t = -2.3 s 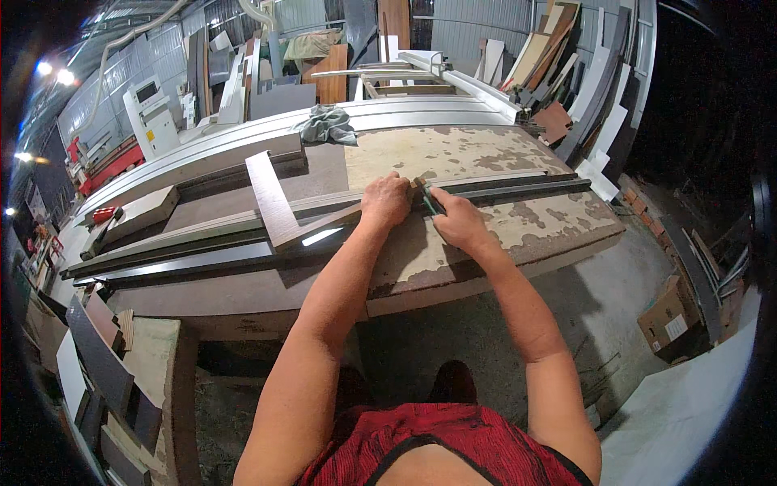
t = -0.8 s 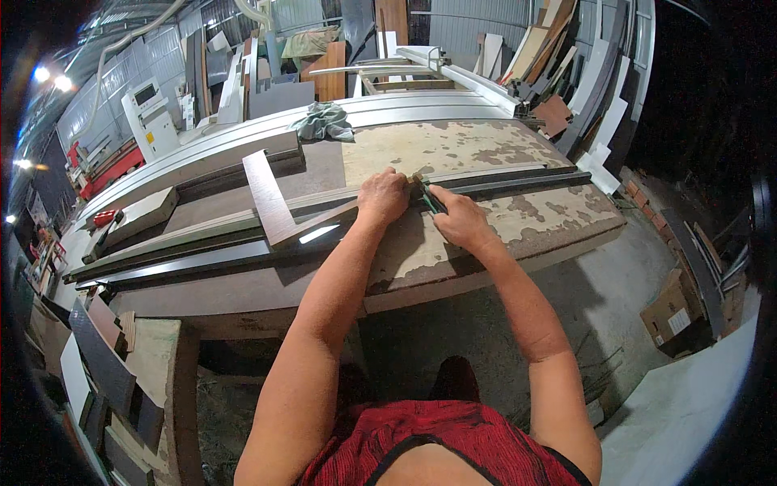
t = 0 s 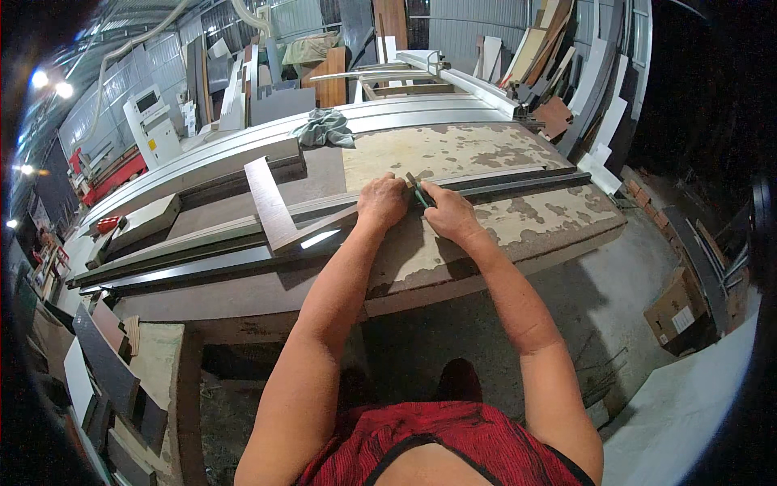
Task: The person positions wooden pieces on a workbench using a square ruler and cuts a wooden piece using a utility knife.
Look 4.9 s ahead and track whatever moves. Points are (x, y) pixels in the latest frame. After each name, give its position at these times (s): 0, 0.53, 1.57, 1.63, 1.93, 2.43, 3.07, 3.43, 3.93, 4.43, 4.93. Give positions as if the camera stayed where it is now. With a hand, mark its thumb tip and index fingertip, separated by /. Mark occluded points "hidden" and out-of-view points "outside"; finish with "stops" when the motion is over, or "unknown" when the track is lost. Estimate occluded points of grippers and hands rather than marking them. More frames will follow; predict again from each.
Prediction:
green utility knife: (421, 193) (418, 193) (423, 186) (418, 183) (405, 174) (398, 172) stops
left hand: (405, 192)/(399, 188) (404, 194)/(400, 187) (404, 193)/(394, 179) (402, 195)/(390, 174) (400, 188)/(380, 159) (404, 214)/(406, 202) unknown
right hand: (433, 209)/(426, 183) (430, 204)/(423, 179) (425, 207)/(425, 183) (417, 204)/(422, 182) (405, 188)/(407, 170) (402, 190)/(406, 167) (398, 194)/(403, 171) stops

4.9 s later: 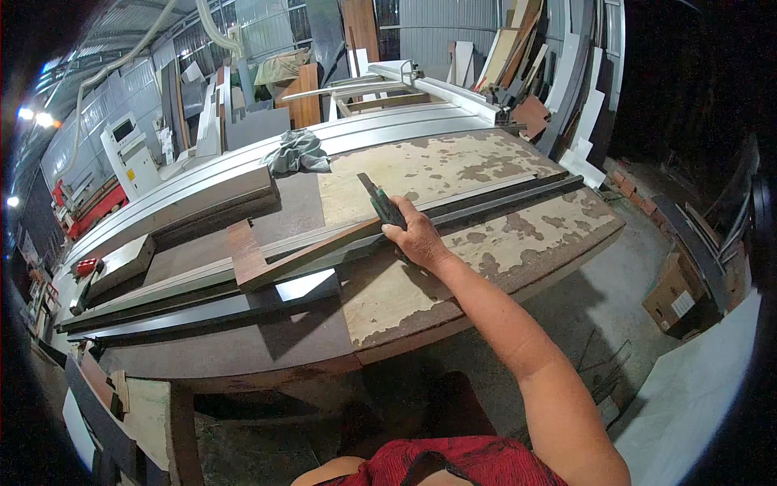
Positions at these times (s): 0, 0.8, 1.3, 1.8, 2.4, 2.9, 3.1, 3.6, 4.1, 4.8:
green utility knife: (382, 204) (382, 205) (382, 205) (390, 206) (360, 187) (347, 187) (366, 199) (407, 202) (409, 211) (409, 218)
L-shaped brown wooden piece: (254, 271) (254, 271) (254, 271) (254, 271) (229, 268) (215, 266) (211, 266) (250, 276) (258, 277) (263, 274)
right hand: (387, 228)/(391, 201) (386, 230)/(392, 200) (387, 229)/(391, 199) (385, 230)/(389, 201) (371, 216)/(378, 196) (358, 218)/(361, 196) (374, 222)/(376, 198) (410, 218)/(419, 191) (418, 229)/(415, 196) (426, 238)/(416, 205)

